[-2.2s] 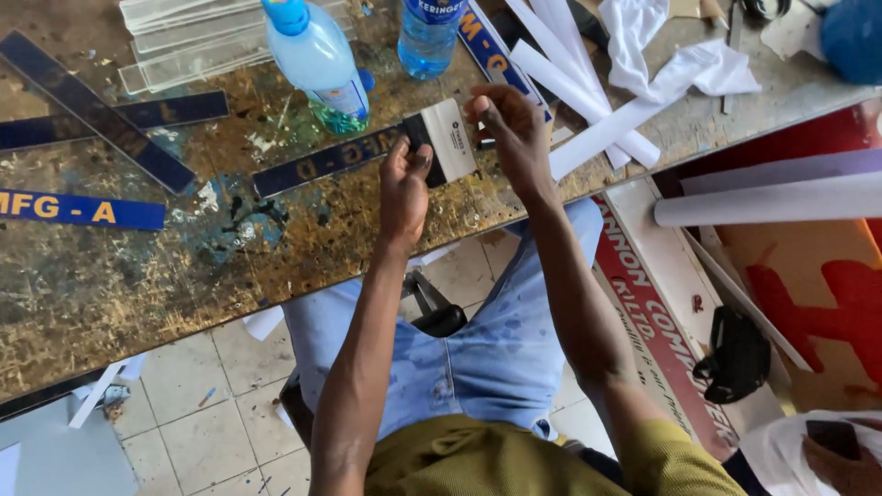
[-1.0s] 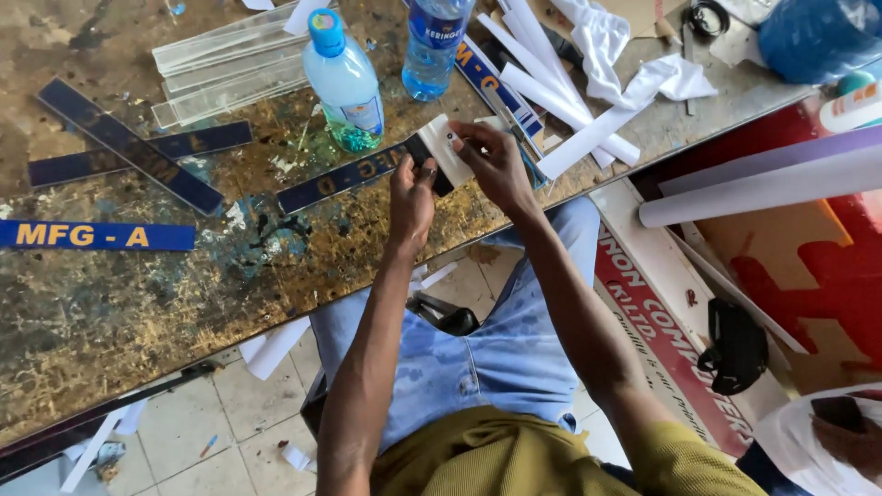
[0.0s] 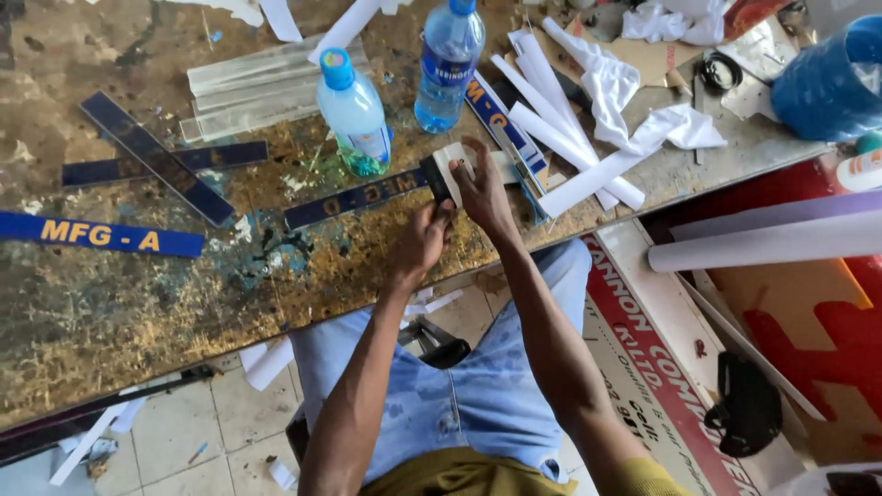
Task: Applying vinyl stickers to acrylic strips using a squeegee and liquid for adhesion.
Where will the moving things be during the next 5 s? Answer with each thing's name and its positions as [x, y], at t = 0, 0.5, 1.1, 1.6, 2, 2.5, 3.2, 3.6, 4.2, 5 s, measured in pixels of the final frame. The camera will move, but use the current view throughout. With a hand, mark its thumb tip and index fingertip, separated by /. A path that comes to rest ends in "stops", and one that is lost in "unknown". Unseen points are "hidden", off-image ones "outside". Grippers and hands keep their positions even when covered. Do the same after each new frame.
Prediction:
white squeegee with black felt edge: [449, 175] [461, 172] [490, 190] [400, 202] [456, 181] [439, 182] [465, 177] [444, 185] [449, 186] [364, 200]
pale blue bottle with green liquid: [354, 116] [354, 116] [354, 116] [354, 116] [354, 116] [354, 116] [354, 116] [354, 116] [339, 106] [321, 102]
left hand: [447, 204]/[456, 224] [454, 161]/[454, 170] [440, 173]/[446, 149] [387, 235]/[373, 198] [387, 230]/[370, 201] [401, 224]/[373, 198] [403, 226]/[373, 199] [384, 187]/[340, 160] [385, 148]/[320, 116] [338, 244]/[316, 219]
right hand: [452, 161]/[463, 140] [459, 164]/[460, 138] [487, 184]/[496, 155] [391, 200]/[409, 170] [447, 176]/[468, 153] [433, 176]/[453, 151] [451, 168]/[471, 148] [437, 175]/[453, 154] [452, 175]/[459, 161] [354, 198]/[368, 177]

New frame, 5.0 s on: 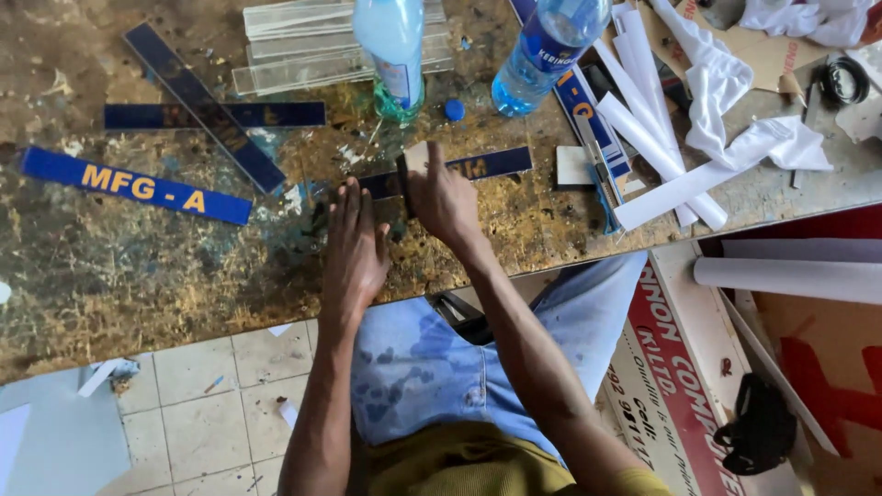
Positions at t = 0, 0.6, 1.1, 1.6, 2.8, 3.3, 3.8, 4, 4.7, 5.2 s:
white squeegee with black felt edge: [419, 176] [384, 178] [391, 188] [415, 184] [434, 180] [525, 189] [509, 223] [513, 238] [429, 183] [552, 176]
dark blue MFG - D acrylic strip: [449, 172] [449, 172] [398, 190] [382, 189] stops
left hand: [389, 224]/[367, 192] [347, 224]/[330, 171] [313, 228]/[296, 186] [398, 233]/[382, 195] [339, 237]/[316, 206] [395, 235]/[392, 217] [486, 194]/[497, 202] [485, 123]/[493, 145] [399, 223]/[380, 192] [412, 217]/[389, 187]
right hand: [409, 173]/[427, 151] [370, 176]/[391, 151] [368, 189]/[389, 164] [393, 181]/[416, 153] [423, 177]/[451, 152] [522, 181]/[535, 156] [508, 226]/[527, 193] [519, 238]/[527, 209] [429, 182]/[444, 150] [544, 167]/[568, 147]

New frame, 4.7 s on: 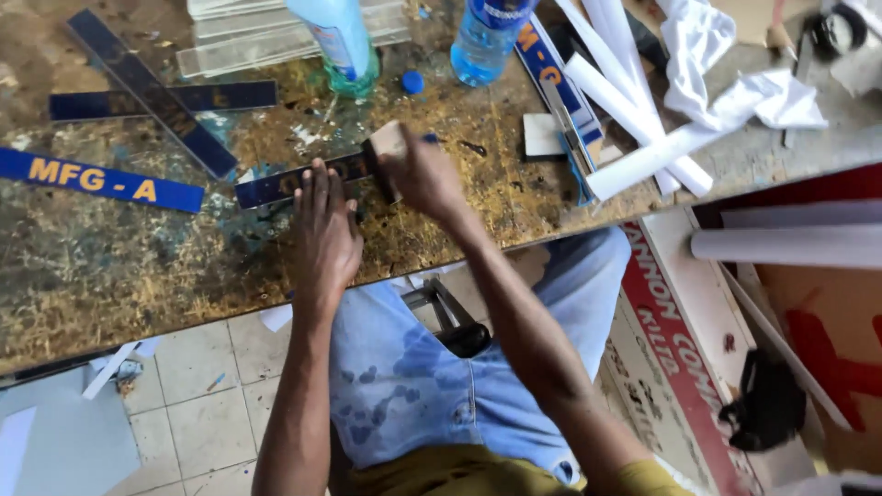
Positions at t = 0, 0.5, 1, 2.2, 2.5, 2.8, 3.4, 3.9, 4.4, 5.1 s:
white squeegee with black felt edge: [390, 160] [517, 143] [509, 142] stops
blue utility knife: [572, 152] [572, 152] [572, 152] [572, 152] [572, 152] [572, 152] [572, 152] [511, 127] [477, 203] [472, 208]
left hand: [355, 203]/[333, 172] [369, 196]/[342, 165] [433, 187]/[416, 150] [390, 187]/[380, 158] [395, 172]/[389, 150] [425, 184]/[420, 154] [458, 181]/[447, 143] [421, 193]/[418, 156] [415, 194]/[410, 155] [417, 191]/[410, 156]
right hand: [387, 159]/[402, 123] [505, 133]/[532, 110] [469, 145]/[465, 119] [457, 176]/[423, 148] [475, 175]/[458, 137] [481, 176]/[476, 148] [562, 162]/[586, 121] [505, 159]/[519, 126] [482, 213]/[482, 184] [481, 220]/[479, 192]

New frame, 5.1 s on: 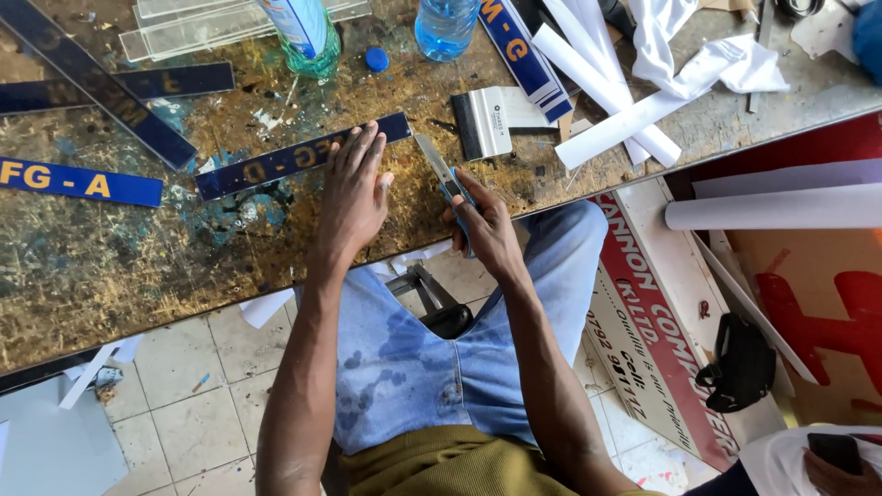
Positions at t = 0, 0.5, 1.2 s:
left hand: [393, 173]/[384, 138] [403, 167]/[398, 135] [388, 148]/[389, 123]

